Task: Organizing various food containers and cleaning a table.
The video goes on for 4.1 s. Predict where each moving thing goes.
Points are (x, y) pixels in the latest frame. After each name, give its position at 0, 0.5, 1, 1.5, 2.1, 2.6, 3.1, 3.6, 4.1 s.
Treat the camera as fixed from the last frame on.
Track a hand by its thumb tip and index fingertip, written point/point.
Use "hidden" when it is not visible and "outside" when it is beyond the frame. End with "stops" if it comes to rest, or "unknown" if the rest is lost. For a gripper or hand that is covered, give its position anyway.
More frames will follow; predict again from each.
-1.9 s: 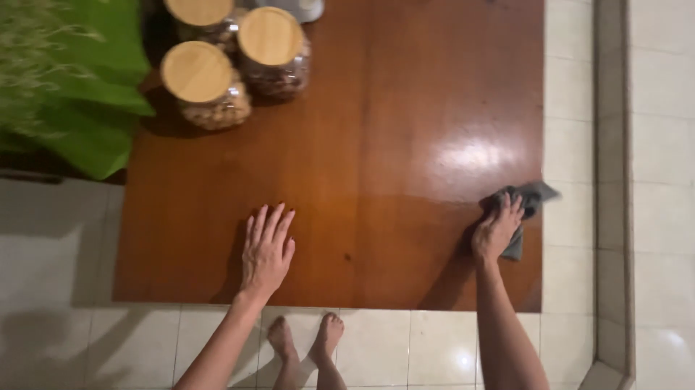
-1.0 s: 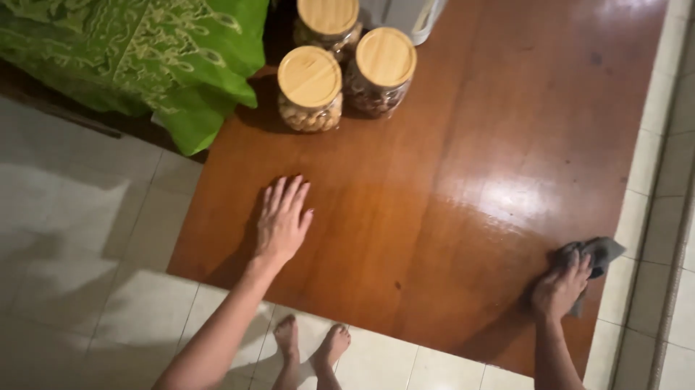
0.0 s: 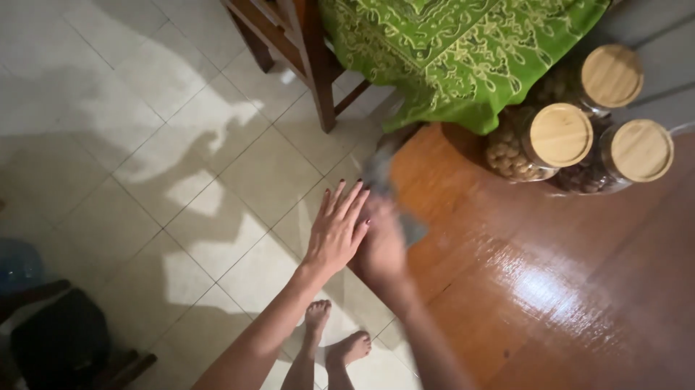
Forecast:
gray cleaning cloth: (387, 197) (574, 216) (556, 213) (479, 314) outside (643, 343) outside outside (580, 389)
left hand: (367, 220)/(363, 189) (457, 237)/(459, 205) (499, 282)/(489, 253) (494, 346)/(479, 317) (567, 378)/(546, 356) outside outside outside outside
right hand: (357, 226)/(364, 200) (555, 235)/(554, 217) (565, 241)/(550, 226) (465, 360)/(464, 328) (689, 295)/(680, 269) (663, 369)/(643, 352) outside outside outside

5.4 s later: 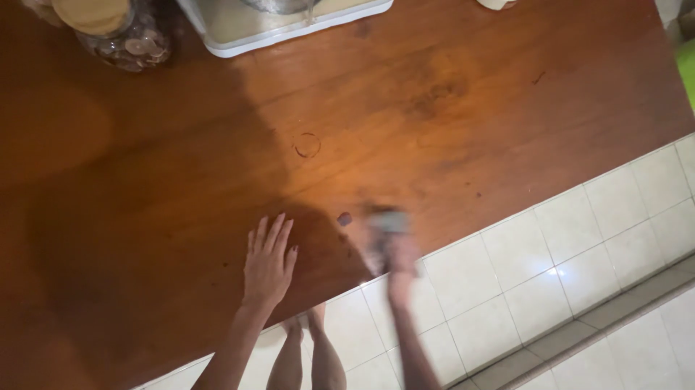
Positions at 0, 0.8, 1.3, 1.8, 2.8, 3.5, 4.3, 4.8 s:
gray cleaning cloth: (387, 230) (307, 129) (95, 184) (325, 85) (370, 175) (556, 168) (548, 114) (466, 90)
left hand: (295, 247)/(288, 220) (185, 239)/(164, 215) (96, 230)/(58, 207) (175, 210)/(149, 184) (372, 203)/(351, 179) (463, 196)/(450, 170) (415, 154)/(401, 130) (417, 150)/(402, 126)
right hand: (401, 247)/(392, 254) (313, 144)/(302, 143) (105, 201)/(92, 195) (335, 110)/(319, 87) (369, 209)/(355, 193) (553, 194)/(553, 178) (536, 141)/(538, 115) (462, 114)/(449, 89)

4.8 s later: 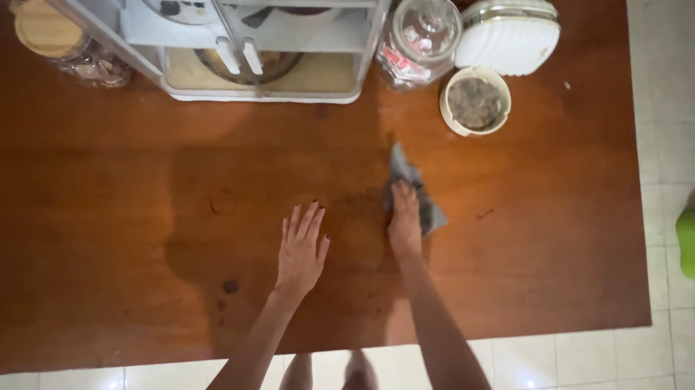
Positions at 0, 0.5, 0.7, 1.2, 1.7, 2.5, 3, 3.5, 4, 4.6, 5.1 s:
gray cleaning cloth: (412, 192) (391, 118) (319, 191) (346, 297) (422, 291) (492, 297) (522, 277) (563, 100) (575, 239) (561, 106) outside
left hand: (328, 237)/(322, 209) (337, 219)/(317, 197) (313, 271)/(286, 255) (320, 360)/(290, 351) (414, 313)/(388, 299) (509, 337)/(482, 329) (563, 318)/(538, 312) (580, 237)/(559, 233) (631, 266)/(609, 268) (610, 139)/(588, 142) (608, 65)/(588, 61)
right hand: (402, 213)/(395, 185) (370, 137)/(366, 114) (315, 218)/(297, 202) (379, 291)/(367, 293) (418, 307)/(405, 296) (493, 331)/(475, 326) (542, 291)/(522, 298) (566, 121)/(551, 117) (599, 254)/(580, 258) (576, 106)/(565, 115) (515, 11)/(501, 15)

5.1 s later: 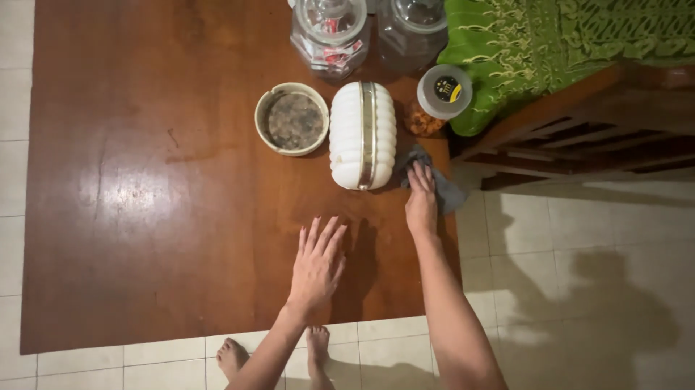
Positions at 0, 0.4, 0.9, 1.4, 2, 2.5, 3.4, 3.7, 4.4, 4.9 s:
gray cleaning cloth: (429, 179) (444, 254) (413, 167) (418, 190) (398, 237) (159, 274) (69, 121) (117, 158) outside outside
left hand: (343, 257)/(342, 225) (349, 239)/(344, 202) (414, 112)/(422, 74) (393, 165)/(396, 130) (314, 246)/(303, 216) (79, 386)/(40, 366) outside outside outside outside
right hand: (415, 189)/(409, 172) (461, 273)/(453, 255) (411, 118)/(432, 90) (415, 216)/(398, 195) (375, 250)/(370, 230) (147, 300)/(128, 297) (80, 130)/(93, 102) (126, 169)/(147, 149) outside outside

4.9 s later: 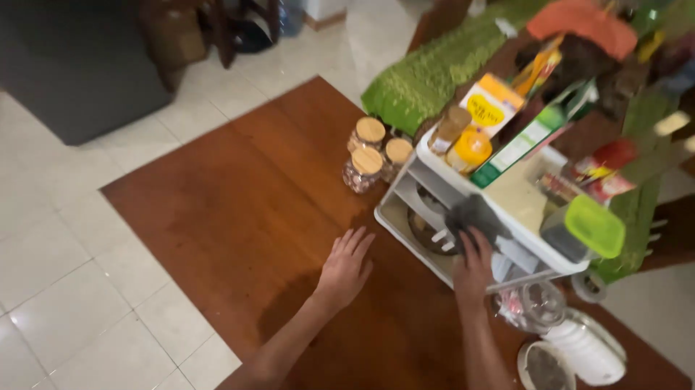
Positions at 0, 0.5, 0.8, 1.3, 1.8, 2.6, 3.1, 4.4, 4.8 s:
gray cleaning cloth: (474, 221) (454, 223) (459, 224) (451, 233) (449, 222) (425, 252) (419, 204) (404, 180) (436, 207)
left hand: (369, 263)/(370, 234) (436, 261)/(440, 230) (462, 243)/(449, 218) (445, 243)/(445, 219) (442, 223)/(432, 205) (427, 267)/(417, 245) (421, 206)/(412, 187) (404, 251)/(399, 220) (401, 255)/(396, 224)
right hand: (463, 254)/(464, 233) (445, 253)/(439, 236) (508, 265)/(500, 253) (518, 251)/(523, 233) (518, 253)/(520, 235) (525, 259)/(527, 238) (501, 268)/(525, 239) (414, 208)/(411, 188) (452, 235)/(444, 215)

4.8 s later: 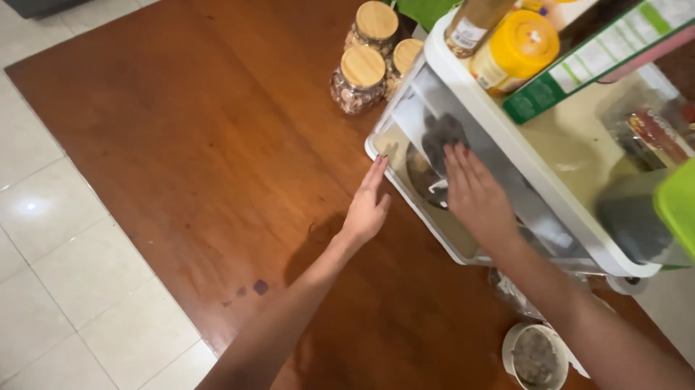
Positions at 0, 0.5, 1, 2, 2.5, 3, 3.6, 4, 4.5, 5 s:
gray cleaning cloth: (443, 141) (377, 142) (461, 234) (373, 241) (336, 123) (332, 118) (349, 109) (304, 77) (343, 126) (335, 132)
clear plastic cabinet door: (418, 130) (418, 130) (418, 130) (366, 116) (355, 96) (351, 90) (351, 90) (360, 79) (350, 87) (346, 88)
left hand: (386, 199)/(386, 157) (358, 206)/(353, 167) (421, 211)/(414, 184) (327, 168)/(322, 122) (320, 126)/(319, 93) (306, 126)/(308, 90) (305, 123)/(309, 87) (302, 120)/(301, 96) (301, 101)/(310, 75) (299, 99)/(311, 81)
right hand: (458, 183)/(453, 153) (381, 173)/(383, 148) (467, 259)/(465, 237) (399, 246)/(398, 227) (330, 135)/(337, 115) (324, 119)/(334, 108) (339, 117)/(349, 99) (319, 84)/(315, 66) (358, 146)/(356, 130) (325, 140)/(324, 129)

